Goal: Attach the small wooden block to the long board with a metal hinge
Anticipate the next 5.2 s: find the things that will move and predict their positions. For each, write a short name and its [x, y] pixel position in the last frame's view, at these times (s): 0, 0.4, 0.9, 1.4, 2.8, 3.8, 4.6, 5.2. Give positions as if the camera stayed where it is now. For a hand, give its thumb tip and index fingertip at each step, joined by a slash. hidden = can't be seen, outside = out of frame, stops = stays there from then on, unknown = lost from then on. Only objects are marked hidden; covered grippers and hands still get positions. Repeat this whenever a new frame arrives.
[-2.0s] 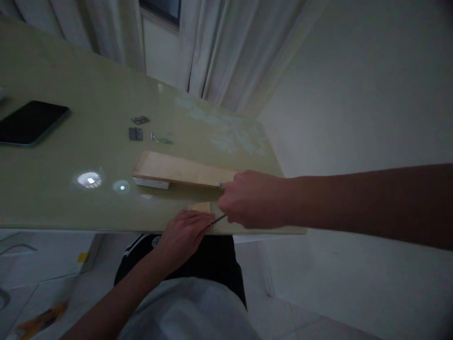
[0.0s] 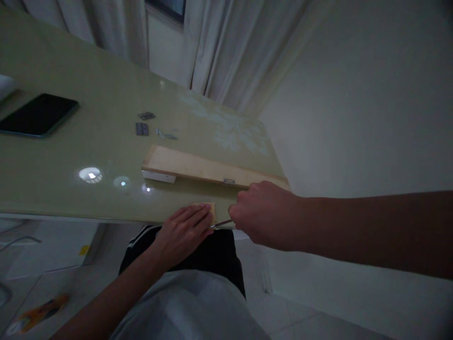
green-handled screwdriver: [228, 221] [225, 221] [221, 221] hidden [235, 213] [226, 219] [230, 214] [235, 213]

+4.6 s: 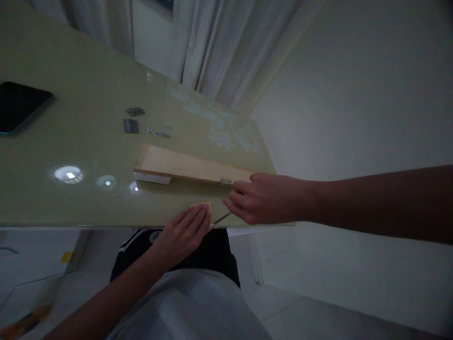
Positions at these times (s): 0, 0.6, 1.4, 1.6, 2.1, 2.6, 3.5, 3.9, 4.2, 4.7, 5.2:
green-handled screwdriver: [228, 214] [233, 213] [232, 213] [225, 215] [224, 213] [228, 217] [224, 218] [233, 209] [255, 201] [261, 205] [254, 192]
small wooden block: [206, 209] [204, 209] [203, 208] [203, 209] [204, 208] [204, 208] [204, 209] [207, 218] [217, 243] [224, 239] [207, 212]
left hand: [205, 228]/[211, 215] [204, 231]/[211, 215] [204, 232]/[211, 215] [204, 233]/[212, 216] [206, 231]/[212, 215] [205, 231]/[212, 215] [204, 231]/[210, 216] [202, 230]/[211, 223] [216, 244]/[218, 236] [224, 239]/[224, 236] [201, 227]/[212, 223]
right hand: [240, 206]/[240, 207] [238, 216]/[244, 210] [237, 215]/[237, 208] [239, 213]/[244, 214] [237, 207]/[239, 210] [242, 214]/[235, 210] [237, 216]/[243, 217] [241, 217]/[234, 207] [261, 209]/[253, 205] [271, 213]/[257, 207] [263, 198]/[250, 194]

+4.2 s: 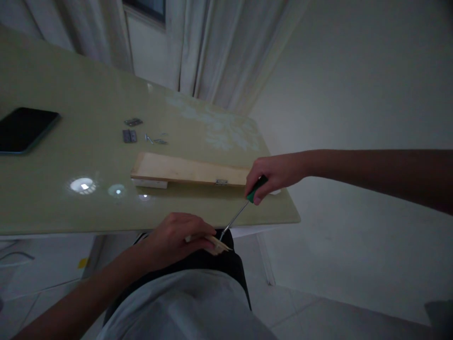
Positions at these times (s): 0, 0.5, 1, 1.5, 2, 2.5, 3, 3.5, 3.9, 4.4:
green-handled screwdriver: [248, 199] [256, 203] [248, 190] [236, 210] [230, 213] [228, 210] [229, 213] [228, 217] [223, 218] [218, 215]
small wooden block: [212, 243] [219, 238] [204, 213] [200, 214] stops
left hand: [211, 243]/[213, 236] [219, 238]/[220, 235] [198, 227]/[209, 223] [195, 235]/[206, 231] [195, 234]/[206, 230] [195, 233]/[206, 229] [196, 236]/[207, 229] stops
right hand: [254, 206]/[248, 203] [265, 210]/[252, 205] [257, 195]/[245, 192] [247, 211]/[244, 212] [241, 212]/[243, 213] [232, 213]/[236, 208] [233, 215]/[240, 212] [233, 215]/[242, 214] [235, 215]/[241, 218] [233, 213]/[233, 215]

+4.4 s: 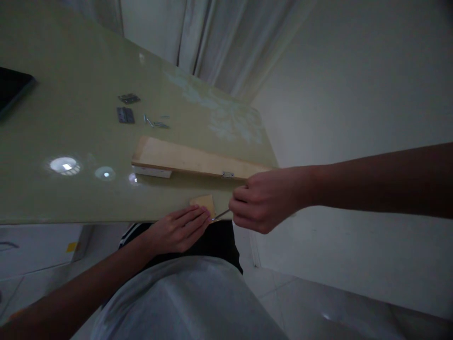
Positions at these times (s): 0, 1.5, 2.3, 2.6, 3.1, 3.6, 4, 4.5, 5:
green-handled screwdriver: [227, 211] [231, 210] [236, 207] [236, 209] [232, 207] [231, 210] [240, 209] [238, 205] [232, 207]
right hand: [244, 209]/[242, 211] [246, 209]/[244, 208] [238, 210]/[247, 206] [246, 213]/[249, 216] [241, 205]/[244, 208] [243, 211]/[244, 213] [244, 209]/[243, 204] [245, 208]/[243, 203] [237, 202]/[243, 200]

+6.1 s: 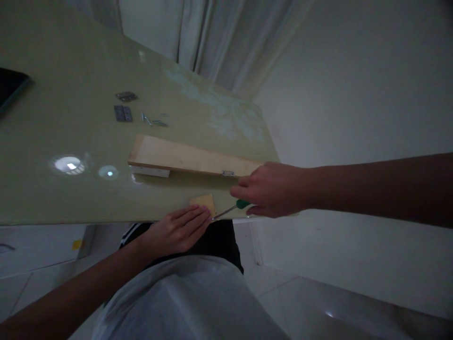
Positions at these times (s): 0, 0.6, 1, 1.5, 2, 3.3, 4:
green-handled screwdriver: [237, 205] [234, 208] [235, 204] [235, 205] [249, 193] [239, 205] [236, 210]
small wooden block: [203, 204] [203, 203] [203, 201] [203, 203] [214, 229] [207, 204] [207, 203]
left hand: [200, 227]/[210, 221] [199, 226]/[211, 220] [199, 226]/[211, 221] [197, 225]/[211, 221] [210, 228]/[215, 223] [199, 227]/[212, 223] [201, 226]/[212, 222]
right hand: [244, 205]/[244, 200] [246, 206]/[241, 204] [237, 203]/[243, 199] [234, 201]/[245, 204] [258, 190]/[256, 181] [249, 197]/[246, 197] [238, 214]/[246, 212]

